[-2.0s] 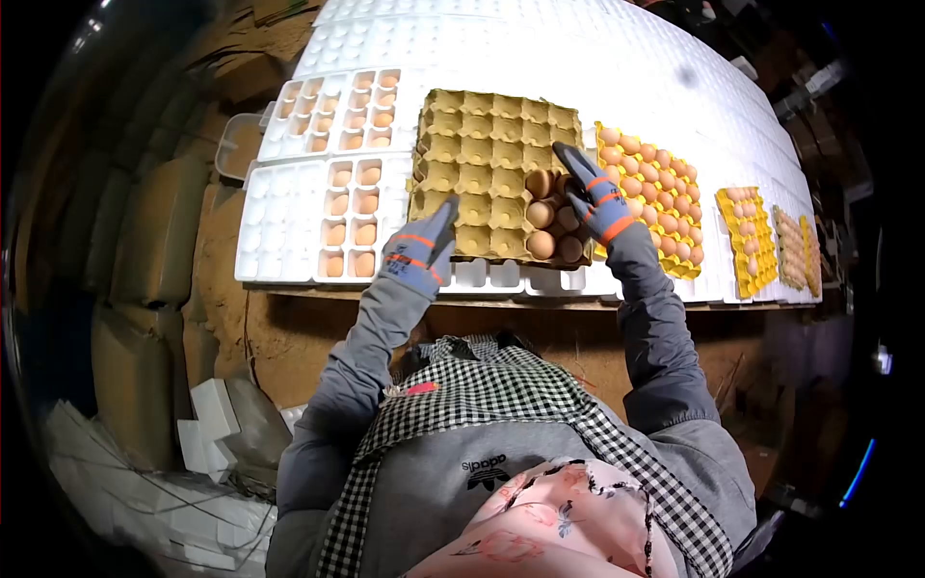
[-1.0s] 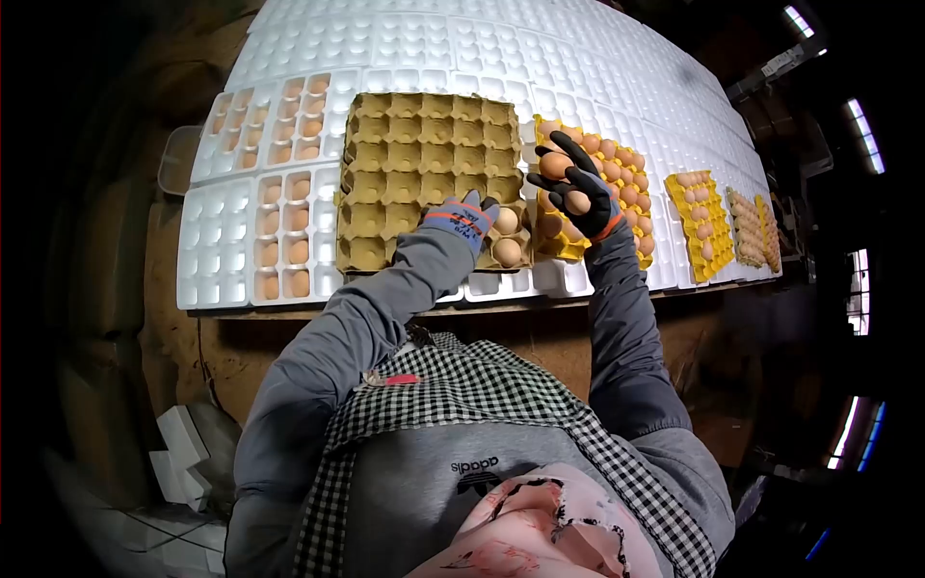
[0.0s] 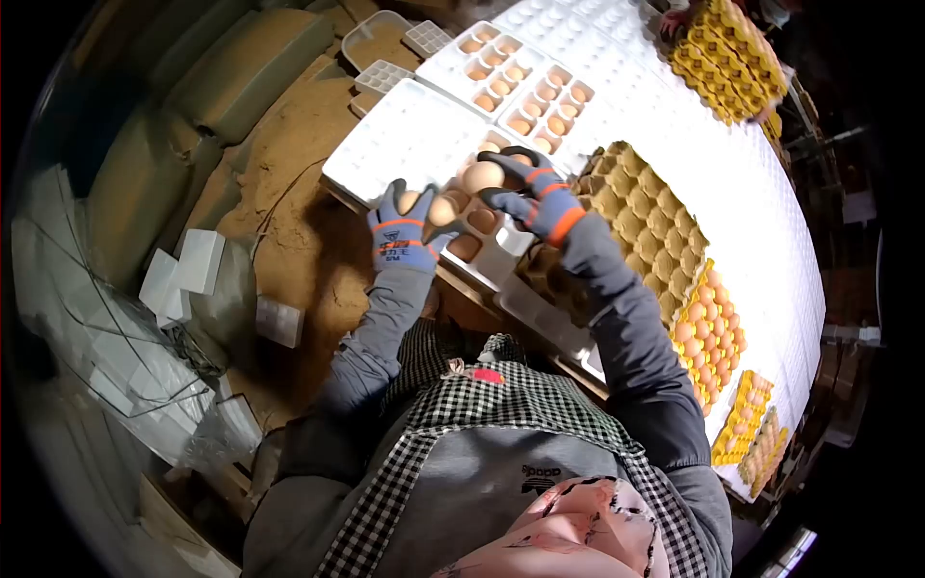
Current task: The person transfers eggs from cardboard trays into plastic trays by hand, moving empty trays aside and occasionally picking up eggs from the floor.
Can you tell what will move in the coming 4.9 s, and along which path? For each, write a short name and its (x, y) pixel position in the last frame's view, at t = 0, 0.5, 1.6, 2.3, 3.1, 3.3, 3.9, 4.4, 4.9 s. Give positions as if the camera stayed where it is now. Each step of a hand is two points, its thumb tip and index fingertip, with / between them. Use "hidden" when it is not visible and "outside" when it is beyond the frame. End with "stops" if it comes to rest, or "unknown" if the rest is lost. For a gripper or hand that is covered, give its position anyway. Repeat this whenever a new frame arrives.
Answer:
handful of brown eggs: (426, 208) (377, 146) (537, 215) (537, 215) hidden hidden hidden hidden hidden
handful of brown eggs: (491, 173) (445, 140) (501, 151) (501, 151) hidden hidden hidden hidden hidden
handful of brown eggs: hidden hidden (553, 240) (583, 253) (368, 192) (347, 177) (362, 151) stops
handful of brown eggs: hidden hidden (660, 308) (685, 284) (394, 123) (370, 126) (401, 108) stops
handful of brown eggs: hidden hidden hidden hidden hidden hidden hidden (569, 221) (592, 197)
left hand: (449, 228)/(431, 188) (391, 152)/(386, 134) (541, 292)/(576, 258) (585, 288)/(611, 265) (396, 201)/(364, 168) (367, 177)/(350, 153) (445, 100)/(447, 78) (549, 267)/(579, 229) (583, 215)/(605, 192)
right hand: (492, 200)/(489, 156) (424, 109)/(425, 88) (648, 328)/(674, 284) (675, 296)/(680, 265) (386, 147)/(382, 107) (370, 132)/(361, 102) (520, 82)/(511, 76) (599, 280)/(619, 235) (587, 262)/(597, 237)

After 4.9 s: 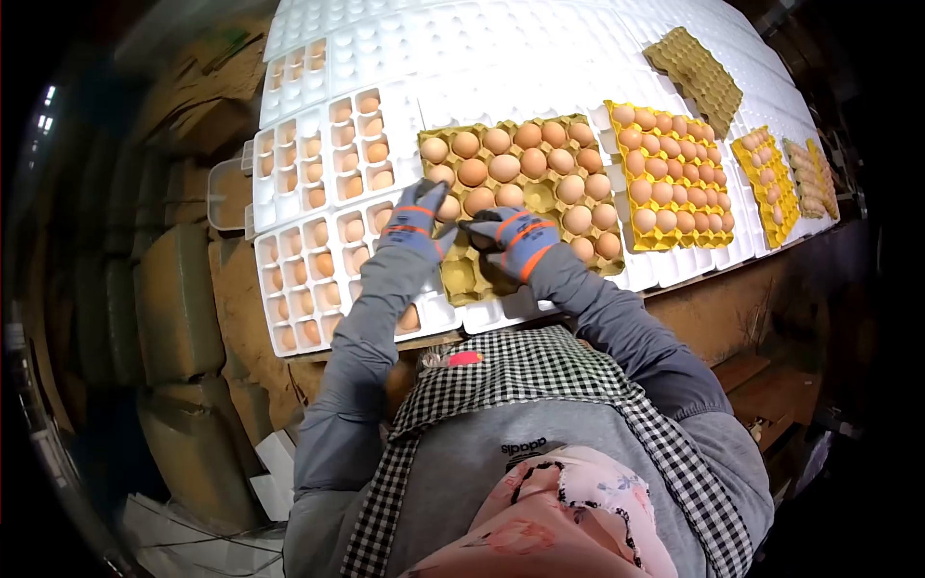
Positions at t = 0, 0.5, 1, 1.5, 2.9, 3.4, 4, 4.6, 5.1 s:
handful of brown eggs: (439, 199) (457, 186) (264, 215) (247, 236) hidden hidden hidden hidden hidden
handful of brown eggs: (491, 224) (513, 176) (335, 163) (281, 114) hidden hidden hidden hidden hidden
handful of brown eggs: hidden hidden hidden hidden (450, 153) (477, 137) (484, 126) (385, 102) hidden
handful of brown eggs: hidden hidden hidden hidden (510, 171) (536, 159) (533, 119) (431, 84) (433, 91)
left hand: (448, 219)/(444, 183) (482, 221)/(481, 176) (281, 207)/(257, 201) (229, 217)/(236, 211) (477, 186)/(477, 153) (475, 153)/(475, 129) (491, 156)/(478, 118) (401, 99)/(391, 89) (457, 90)/(447, 63)
right hand: (489, 250)/(477, 221) (526, 199)/(506, 176) (340, 187)/(326, 149) (274, 130)/(263, 110) (523, 174)/(504, 138) (554, 168)/(543, 138) (531, 135)/(523, 102) (412, 63)/(415, 49) (581, 85)/(587, 59)

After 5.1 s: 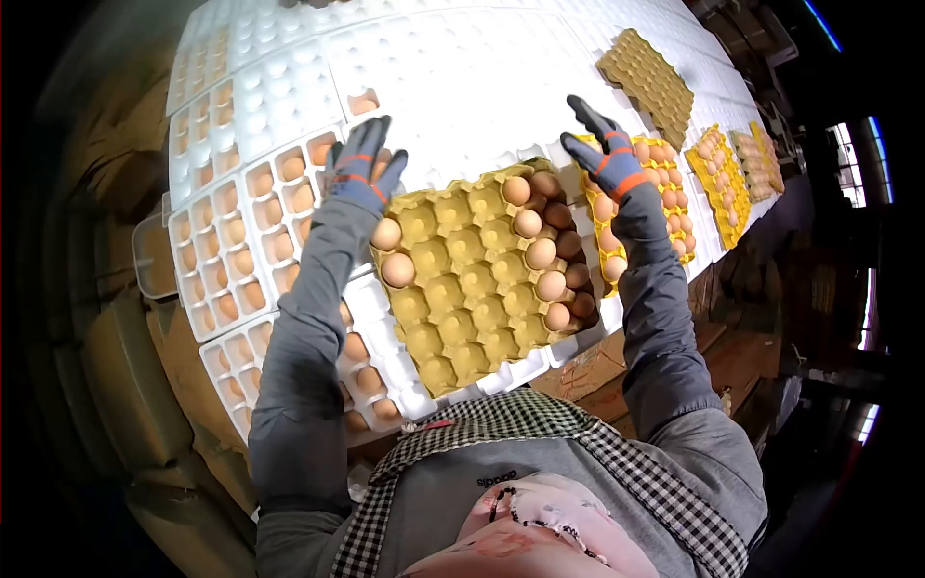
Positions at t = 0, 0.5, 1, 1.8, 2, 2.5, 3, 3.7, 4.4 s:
handful of brown eggs: (516, 191) (507, 168) (524, 205) (270, 131) (253, 138) (255, 120) hidden hidden hidden
handful of brown eggs: (546, 185) (635, 201) (625, 215) (318, 86) (283, 100) (318, 103) stops
handful of brown eggs: (392, 251) (392, 251) (392, 251) (392, 251) (392, 251) (392, 251) (393, 255) (557, 276) (500, 266)
handful of brown eggs: hidden hidden hidden hidden hidden hidden (565, 309) (566, 310) (552, 294)
left hand: (404, 154)/(387, 115) (517, 174)/(517, 145) (555, 234)/(549, 199) (294, 138)/(269, 114) (276, 138)/(254, 118) (275, 103)/(261, 89) (376, 229)/(373, 197) (556, 294)/(559, 262) (511, 290)/(498, 248)
right hand: (556, 138)/(560, 101) (615, 186)/(608, 167) (632, 221)/(610, 189) (311, 106)/(295, 79) (267, 97)/(256, 80) (369, 187)/(351, 151) (554, 279)/(559, 233) (599, 310)/(576, 289) (562, 305)/(546, 291)

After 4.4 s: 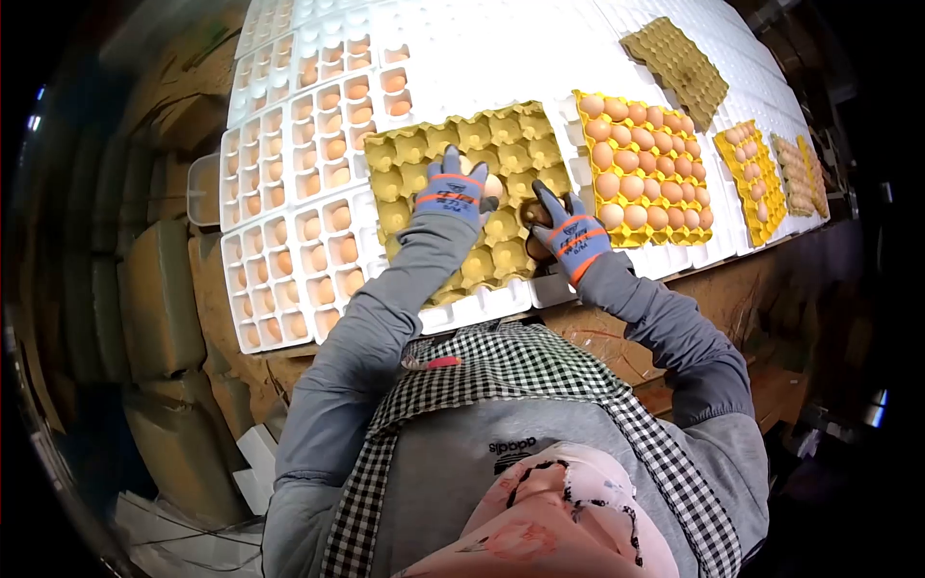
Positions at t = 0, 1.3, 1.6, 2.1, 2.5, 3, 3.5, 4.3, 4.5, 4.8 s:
olive cardboard egg tray: (470, 199) (470, 199) (470, 199) (470, 199) (471, 194) (694, 66) (677, 52) (680, 70) stops
handful of brown eggs: (480, 179) (221, 119) (229, 94) hidden hidden hidden hidden hidden hidden hidden
handful of brown eggs: (538, 225) (254, 70) (282, 57) (282, 57) hidden hidden hidden hidden hidden hidden
handful of brown eggs: hidden hidden hidden hidden hidden hidden (603, 220) (599, 214) (630, 197) (627, 187)
handful of brown eggs: hidden hidden hidden hidden hidden hidden (673, 218) (679, 192) (648, 188) (684, 153)
left hand: (491, 206)/(481, 165) (239, 113)/(222, 104) (241, 88)/(233, 78) (334, 35)/(332, 22) (314, 79)/(314, 70) (435, 188)/(427, 157) (523, 226)/(506, 203) (611, 220)/(602, 194) (638, 221)/(642, 192) (643, 212)/(650, 178)
right hand: (544, 234)/(532, 220) (249, 76)/(245, 62) (291, 47)/(290, 31) (376, 59)/(363, 39) (503, 259)/(466, 233) (681, 99)/(692, 65) (689, 95)/(689, 64) (693, 204)/(682, 181) (663, 197)/(658, 175) (685, 168)/(678, 136)

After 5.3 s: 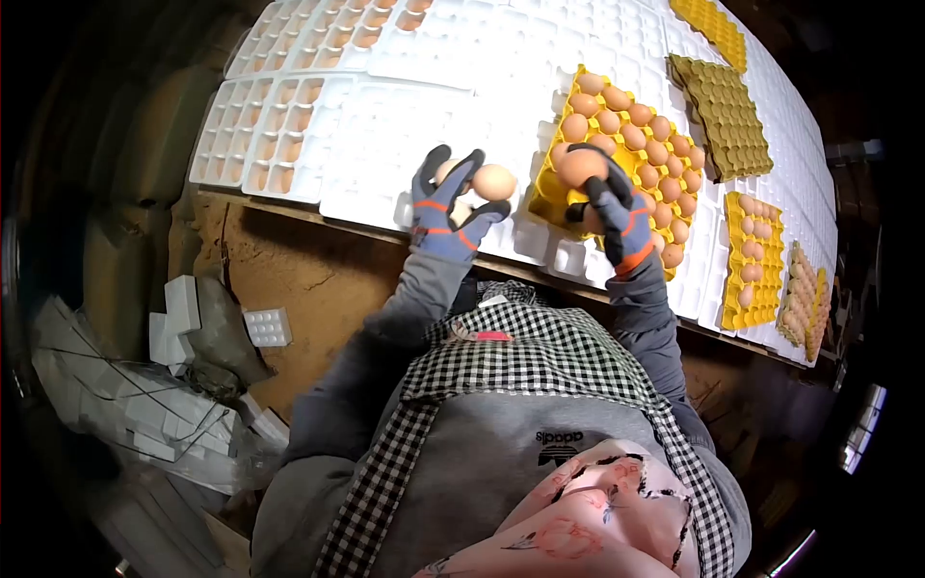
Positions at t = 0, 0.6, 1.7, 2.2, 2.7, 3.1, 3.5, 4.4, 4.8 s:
handful of brown eggs: (474, 184) (424, 148) hidden hidden hidden hidden hidden hidden hidden
handful of brown eggs: (584, 176) (466, 178) hidden (467, 187) (467, 187) (467, 187) hidden hidden hidden
handful of brown eggs: hidden hidden (594, 85) (438, 98) (382, 64) (428, 38) hidden hidden hidden
handful of brown eggs: hidden hidden (638, 127) (521, 83) (457, 61) stops
handful of brown eggs: hidden hidden hidden hidden hidden hidden (596, 84) (662, 114) (669, 134)
handful of brown eggs: hidden hidden hidden hidden hidden hidden (690, 109) (693, 147) (694, 130)
left hand: (505, 203)/(481, 157) (440, 121)/(441, 98) (590, 109)/(610, 84) (464, 109)/(444, 76) (404, 63)/(389, 40) (452, 31)/(450, 17) (592, 100)/(613, 73) (667, 132)/(673, 117) (663, 145)/(669, 112)
right hand: (583, 193)/(574, 156) (462, 145)/(459, 107) (643, 147)/(645, 109) (522, 96)/(519, 65) (442, 43)/(444, 25) (514, 50)/(516, 16) (690, 111)/(691, 95) (696, 170)/(696, 137) (697, 132)/(695, 117)

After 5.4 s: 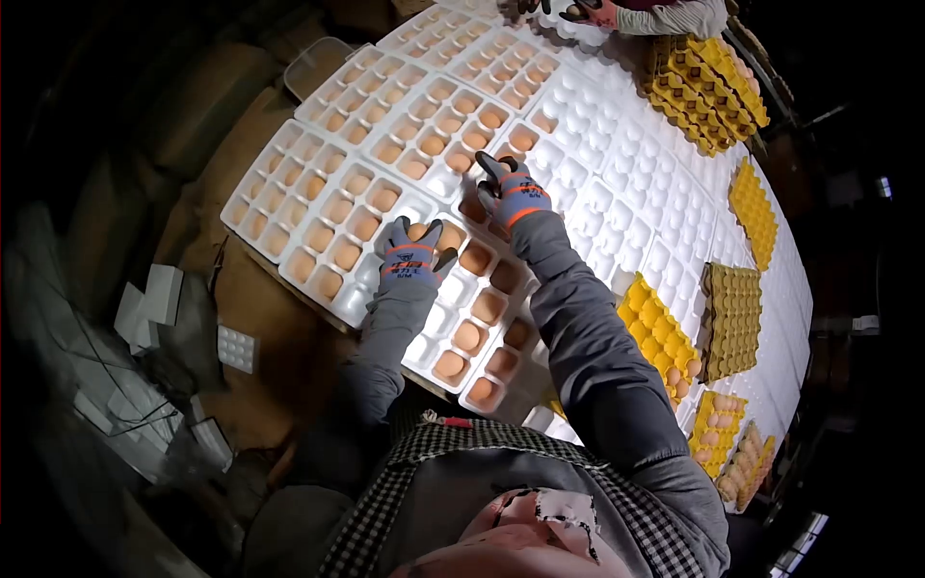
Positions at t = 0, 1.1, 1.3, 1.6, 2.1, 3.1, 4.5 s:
handful of brown eggs: hidden (679, 369) (685, 379) (664, 386) (647, 398) (571, 231) hidden
handful of brown eggs: hidden (696, 366) (706, 409) (689, 392) (664, 392) (611, 241) (660, 320)
left hand: (443, 250)/(437, 217) (678, 386)/(690, 374) (688, 382)/(697, 375) (672, 386)/(680, 368) (638, 422)/(643, 402) (606, 248)/(590, 223) (630, 435)/(643, 422)
right hand: (481, 193)/(481, 161) (703, 366)/(707, 362) (724, 398)/(722, 386) (700, 400)/(705, 382) (669, 406)/(677, 385) (626, 223)/(630, 207) (647, 443)/(663, 419)

